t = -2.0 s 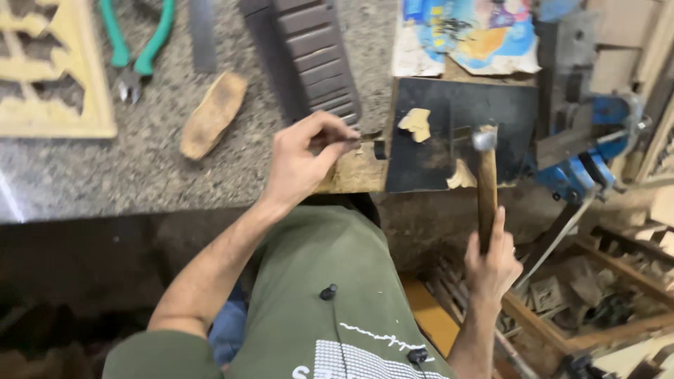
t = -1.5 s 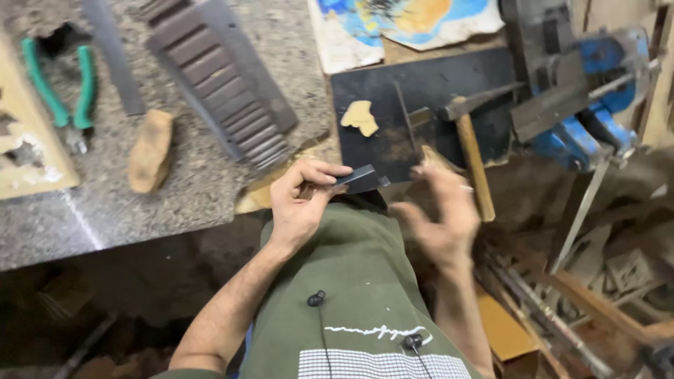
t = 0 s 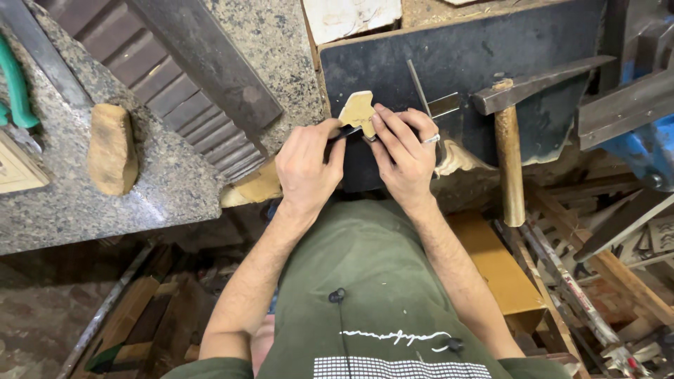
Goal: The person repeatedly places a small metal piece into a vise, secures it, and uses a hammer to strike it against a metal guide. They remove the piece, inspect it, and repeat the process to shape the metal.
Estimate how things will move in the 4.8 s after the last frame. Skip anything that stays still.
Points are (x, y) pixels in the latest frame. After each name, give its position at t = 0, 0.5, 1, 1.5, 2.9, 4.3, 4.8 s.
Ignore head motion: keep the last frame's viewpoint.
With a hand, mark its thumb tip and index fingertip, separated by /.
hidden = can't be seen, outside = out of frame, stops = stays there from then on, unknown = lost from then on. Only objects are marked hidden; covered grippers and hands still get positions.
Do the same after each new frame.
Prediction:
wooden-handled cross-peen hammer: (508, 132) (508, 132) (508, 132) (508, 132) (505, 137) (394, 267) (334, 206)
small bent blue steel strip: (353, 132) (360, 125) (361, 130) (360, 136) (190, 202) (172, 187) (163, 186)
small yellow cut-out template: (358, 111) (362, 105) (363, 109) (362, 109) (373, 92) stops
left hand: (341, 136)/(339, 121) (352, 126)/(350, 110) (357, 129)/(352, 122) (357, 135)/(352, 129) (172, 196)/(164, 180) (158, 177)/(151, 165) (159, 180)/(150, 168)
right hand: (369, 135)/(375, 116) (373, 132)/(377, 114) (373, 133)/(379, 118) (374, 138)/(381, 122) (451, 230)/(485, 207) (296, 314)/(298, 309) (294, 307)/(296, 295)

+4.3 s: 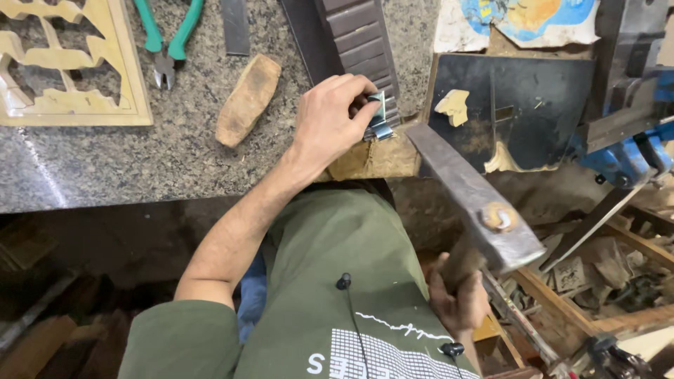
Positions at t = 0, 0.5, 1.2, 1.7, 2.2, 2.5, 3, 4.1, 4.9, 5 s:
wooden-handled cross-peen hammer: (479, 232) (418, 188) (494, 180) (544, 134) stops
small bent blue steel strip: (379, 116) (373, 114) (382, 128) (477, 160) (478, 123) (481, 115) (483, 112) (481, 117) (486, 117) (495, 120)
left hand: (373, 105)/(369, 95) (373, 108)/(369, 98) (374, 117)/(368, 104) (446, 159)/(447, 158) (467, 127)/(473, 119) (476, 117)/(479, 111) (480, 114)/(493, 92) (478, 118)/(486, 108) (479, 122)/(486, 112) (482, 126)/(489, 117)
right hand: (426, 254)/(443, 240) (419, 251)/(437, 230) (480, 229)/(514, 211) (503, 185)/(531, 163) (482, 134)/(514, 105) (481, 122)/(505, 96) (477, 121)/(500, 98) (478, 123)/(501, 100) (481, 125)/(505, 100) (484, 134)/(522, 104)

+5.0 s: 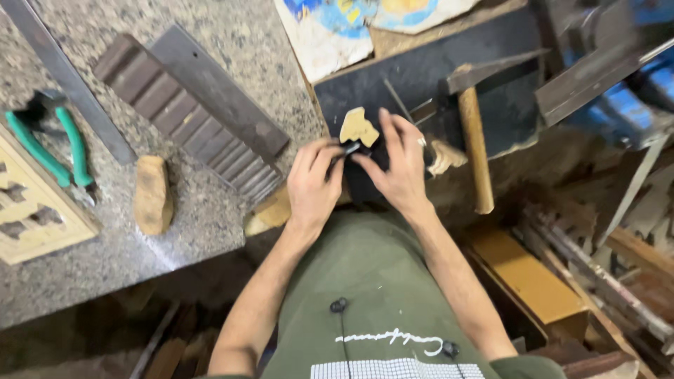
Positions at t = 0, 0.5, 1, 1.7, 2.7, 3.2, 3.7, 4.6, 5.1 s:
wooden-handled cross-peen hammer: (472, 121) (482, 122) (336, 230) (327, 217) (377, 222) (457, 127) (465, 128) stops
small bent blue steel strip: (353, 148) (228, 212) (190, 207) (184, 206) (175, 219) (309, 200) (342, 141) stops
left hand: (342, 158)/(341, 150) (213, 204)/(202, 193) (183, 193)/(175, 182) (180, 196)/(173, 184) (167, 208)/(158, 199) (293, 207)/(289, 200) (335, 152)/(328, 152) (342, 147)/(337, 128) (342, 148)/(338, 129)
right hand: (365, 155)/(388, 115) (458, 187)/(484, 167) (325, 302)/(325, 285) (309, 301)/(312, 283) (334, 293)/(342, 282) (449, 184)/(470, 164) (353, 144)/(362, 112) (360, 138)/(364, 110) (362, 138)/(365, 112)

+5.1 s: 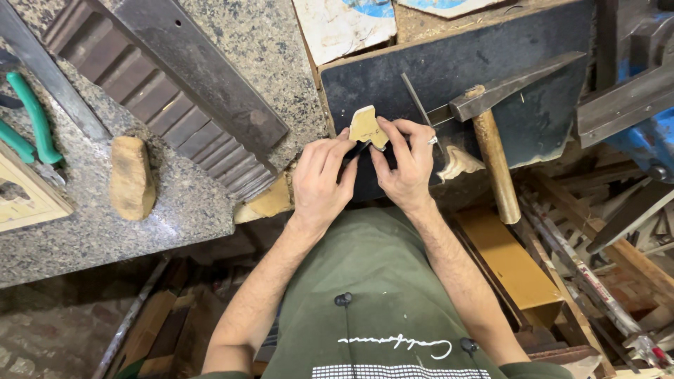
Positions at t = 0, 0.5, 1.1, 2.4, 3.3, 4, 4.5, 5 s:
wooden-handled cross-peen hammer: (489, 137) (489, 137) (489, 137) (481, 124) (370, 226) (377, 216) (380, 239) (381, 212)
small bent blue steel strip: (360, 148) (361, 146) (361, 148) (235, 178) (236, 179) (243, 176) (246, 174) (240, 180)
left hand: (353, 157)/(351, 139) (352, 159)/(354, 144) (349, 161)/(352, 152) (243, 201)/(236, 193) (244, 201)/(226, 184) (251, 200)/(231, 181) (253, 199)/(231, 180) (243, 201)/(225, 182)
right hand: (376, 145)/(382, 119) (375, 143)/(383, 118) (372, 148)/(379, 121) (413, 192)/(439, 176) (326, 287)/(314, 292) (327, 289)/(318, 290) (320, 300)/(300, 315) (326, 289)/(321, 283)

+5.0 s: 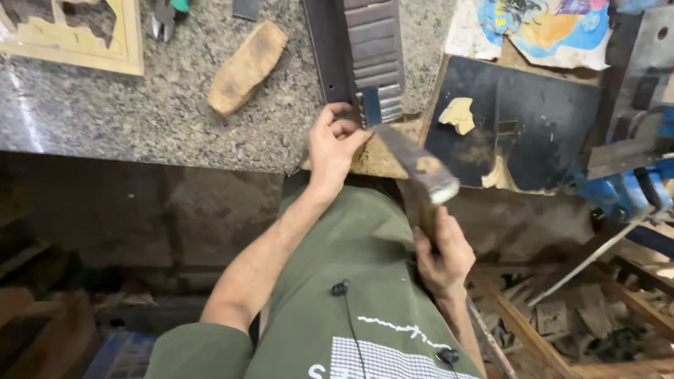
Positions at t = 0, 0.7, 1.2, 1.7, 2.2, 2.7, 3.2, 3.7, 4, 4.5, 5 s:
wooden-handled cross-peen hammer: (428, 195) (516, 149) (518, 152) (518, 152) (518, 152) (518, 152) (518, 152) (518, 152) (527, 152) (545, 179) (437, 208)
small bent blue steel strip: (372, 106) (416, 152) (471, 169) (476, 118) (468, 114) (469, 116) (479, 149) (412, 127) (379, 115) stops
left hand: (364, 126)/(351, 105) (412, 180)/(407, 166) (466, 168)/(474, 147) (465, 123)/(474, 112) (462, 119)/(478, 98) (460, 121)/(472, 106) (470, 140)/(487, 129) (402, 154)/(401, 146) (370, 135)/(353, 122) (370, 130)/(354, 109) (375, 129)/(360, 108)
right hand: (417, 223)/(439, 203) (506, 172)/(512, 165) (470, 168)/(462, 171) (469, 130)/(502, 104) (468, 124)/(490, 104) (468, 125)/(490, 105) (479, 162)/(476, 150) (431, 155)/(436, 145) (508, 155)/(541, 142) (519, 191)/(541, 184) (428, 225)/(454, 206)

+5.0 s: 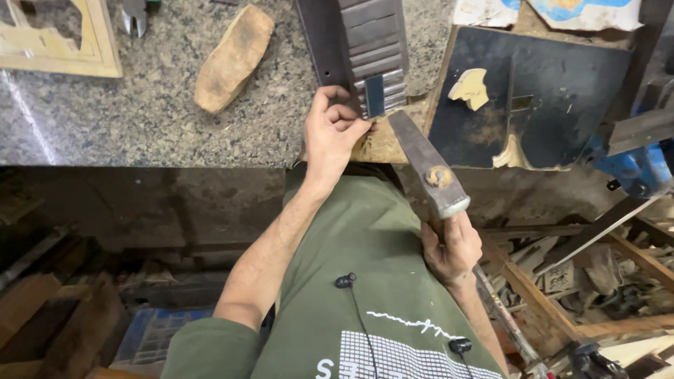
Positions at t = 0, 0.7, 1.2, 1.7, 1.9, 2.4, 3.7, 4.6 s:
wooden-handled cross-peen hammer: (438, 198) (454, 205) (432, 191) (420, 193) (445, 197) (547, 142) (551, 132) (551, 132)
small bent blue steel strip: (374, 97) (378, 93) (376, 97) (378, 95) (368, 98) (409, 145) (481, 90) (483, 88)
small yellow cut-out template: (470, 88) (470, 88) (470, 88) (470, 88) (470, 88) (470, 88) (479, 78) (482, 76)
left hand: (367, 118)/(349, 94) (371, 117)/(354, 94) (370, 123)/(354, 100) (366, 125)/(352, 102) (365, 123)/(348, 99) (404, 172)/(402, 161) (474, 98)/(483, 79) (481, 96)/(494, 73)
right hand: (427, 220)/(454, 204) (430, 221)/(455, 202) (423, 228)/(443, 213) (412, 227)/(432, 210) (432, 226)/(453, 209) (537, 163)/(570, 143) (484, 98)/(512, 70) (481, 95)/(509, 70)

